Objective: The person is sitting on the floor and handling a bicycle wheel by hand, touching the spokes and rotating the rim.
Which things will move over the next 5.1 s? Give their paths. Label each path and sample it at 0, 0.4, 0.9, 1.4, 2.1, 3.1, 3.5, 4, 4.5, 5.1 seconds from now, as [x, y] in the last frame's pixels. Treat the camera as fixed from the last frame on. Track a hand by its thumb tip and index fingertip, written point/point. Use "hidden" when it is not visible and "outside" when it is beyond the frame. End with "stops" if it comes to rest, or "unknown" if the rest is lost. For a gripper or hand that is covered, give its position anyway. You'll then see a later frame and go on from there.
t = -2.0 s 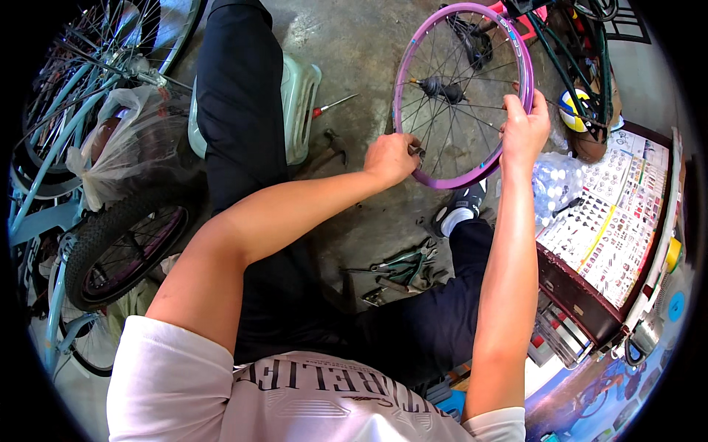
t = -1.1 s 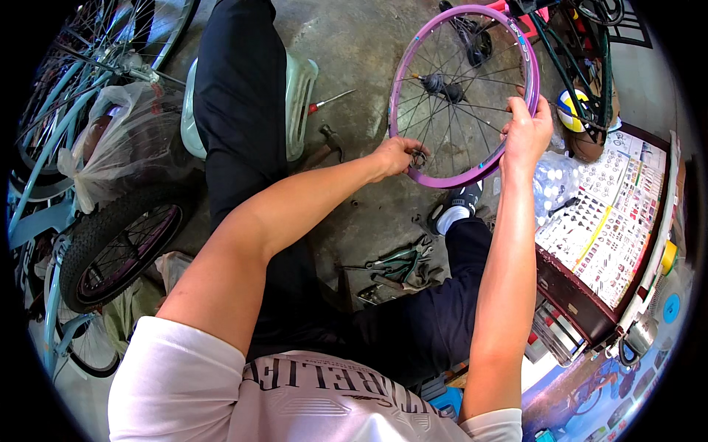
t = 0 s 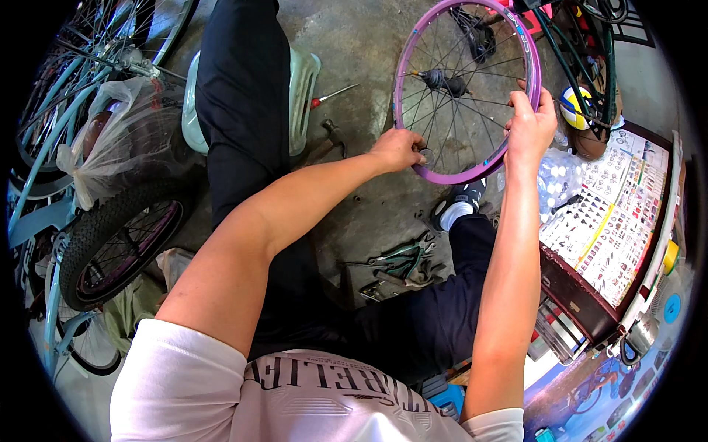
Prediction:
left hand: [422, 162]/[420, 147] [421, 160]/[420, 146] [423, 156]/[419, 148] [411, 150]/[421, 143] [423, 157]/[429, 154] [413, 151]/[413, 147] [409, 156]/[411, 147] [409, 141]/[405, 142] [410, 143]/[412, 136] [404, 141]/[416, 137]

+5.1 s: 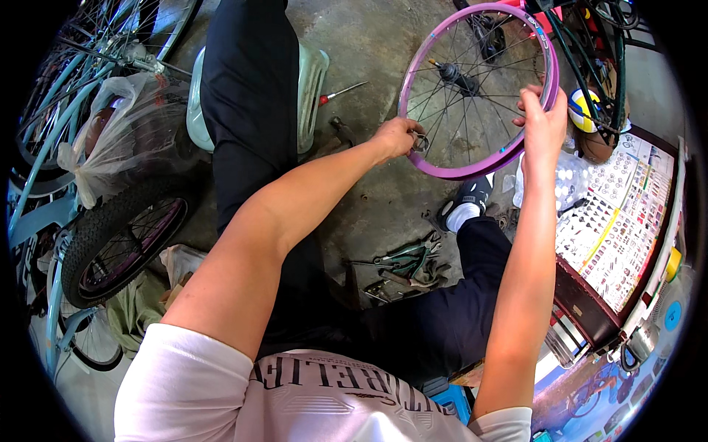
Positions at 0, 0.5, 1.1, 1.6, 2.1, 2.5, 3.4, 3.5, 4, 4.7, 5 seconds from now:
small round metal spoke wrench: [420, 143] [441, 160] [448, 161] [445, 161] [446, 155] [444, 159] [445, 156] [445, 155] [438, 147] [428, 106] [417, 84]
left hand: [412, 140]/[423, 136] [433, 160]/[444, 153] [455, 173]/[440, 162] [437, 163]/[431, 160] [452, 167]/[446, 165] [441, 166]/[435, 162] [449, 163]/[436, 152] [446, 163]/[438, 158] [428, 149]/[437, 140] [422, 108]/[421, 103] [409, 80]/[407, 76]
right hand: [527, 90]/[536, 83] [528, 121]/[544, 103] [528, 126]/[543, 108] [527, 125]/[544, 108] [527, 122]/[543, 104] [526, 121]/[542, 104] [523, 114]/[539, 95] stops

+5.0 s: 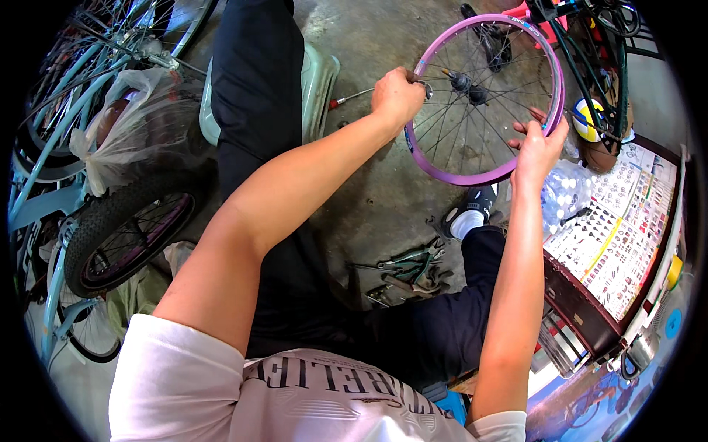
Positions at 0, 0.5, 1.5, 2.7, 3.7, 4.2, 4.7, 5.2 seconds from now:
small round metal spoke wrench: [425, 91] [428, 149] [433, 154] [436, 149] [434, 148] [434, 154] [433, 152] [428, 151]
left hand: [418, 87]/[415, 83] [427, 148]/[428, 143] [429, 153]/[429, 150] [432, 155]/[432, 146] [437, 158]/[442, 145] [428, 151]/[431, 147] [443, 153]/[441, 150] [421, 150]/[428, 143]

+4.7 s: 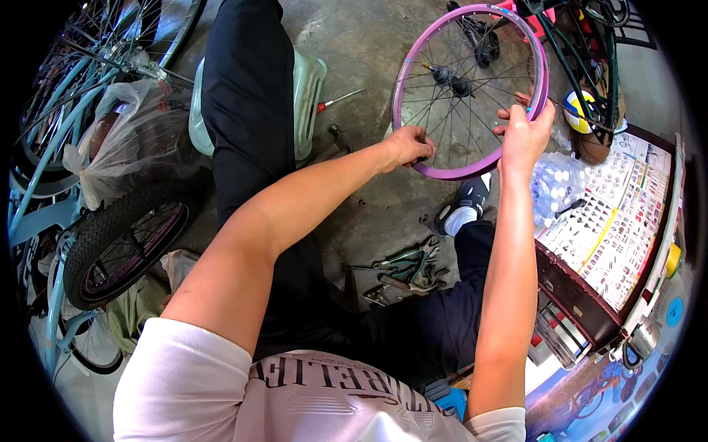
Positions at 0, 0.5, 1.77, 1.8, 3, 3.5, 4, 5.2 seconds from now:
purple bicycle wheel: [469, 91] [470, 92] [476, 91] [477, 91] [475, 86] [472, 88] [469, 120] [456, 191]
small round metal spoke wrench: [424, 151] [418, 151] [410, 150] [413, 151] [399, 140] [407, 148] [417, 184] [386, 209]
left hand: [433, 152]/[431, 149] [411, 150]/[418, 143] [411, 149]/[414, 142] [413, 149]/[416, 142] [399, 143]/[399, 135] [409, 149]/[407, 143] [420, 181]/[420, 177] [389, 207]/[388, 200]
right hand: [516, 106]/[530, 90] [515, 109]/[527, 97] [502, 112]/[522, 99] [502, 112]/[522, 99] [501, 110]/[521, 94] [494, 105]/[503, 90] [509, 131]/[520, 121] [484, 218]/[501, 205]

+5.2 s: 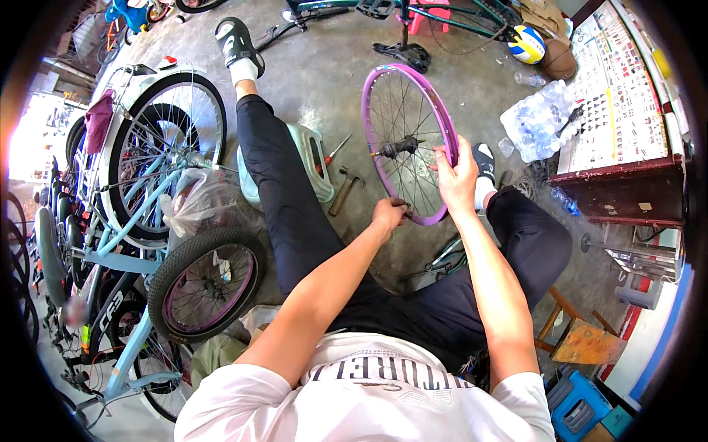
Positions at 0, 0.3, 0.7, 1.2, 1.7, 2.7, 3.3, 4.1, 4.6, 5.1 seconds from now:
purple bicycle wheel: [408, 145] [431, 103] [468, 60] [488, 14] [497, 7] [493, 12] [478, 24] [465, 51] [457, 58] [447, 68]
small round metal spoke wrench: [406, 210] [412, 184] [407, 139] [409, 92] [393, 79] [424, 81] [430, 100] [434, 126] [435, 130] [439, 143]
left hand: [406, 206]/[406, 203] [410, 181]/[410, 175] [403, 142]/[402, 131] [401, 94]/[400, 82] [385, 80]/[384, 70] [419, 76]/[417, 70] [425, 97]/[423, 91] [442, 133]/[428, 120] [439, 139]/[430, 129] [435, 150]/[431, 145]
right hand: [442, 150]/[449, 135] [494, 115]/[498, 97] [541, 106]/[545, 86] [573, 94]/[579, 69] [582, 101]/[589, 75] [572, 89]/[578, 62] [553, 81]/[560, 56] [521, 76]/[525, 52] [520, 77]/[521, 52] [503, 78]/[505, 51]

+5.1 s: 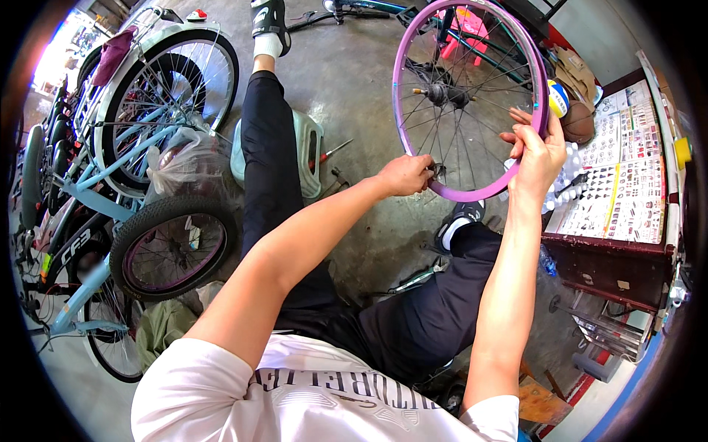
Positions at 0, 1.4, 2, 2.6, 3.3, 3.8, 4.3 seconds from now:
purple bicycle wheel: [467, 98] [403, 130] stops
small round metal spoke wrench: [437, 170] [401, 196] stops
left hand: [430, 176]/[428, 170] [398, 199]/[403, 191] [399, 200]/[400, 191] [393, 199]/[401, 193] [408, 206]/[405, 198] [396, 197]/[403, 190] [392, 203]/[406, 192]
right hand: [521, 125]/[530, 99] [440, 130]/[447, 112] stops

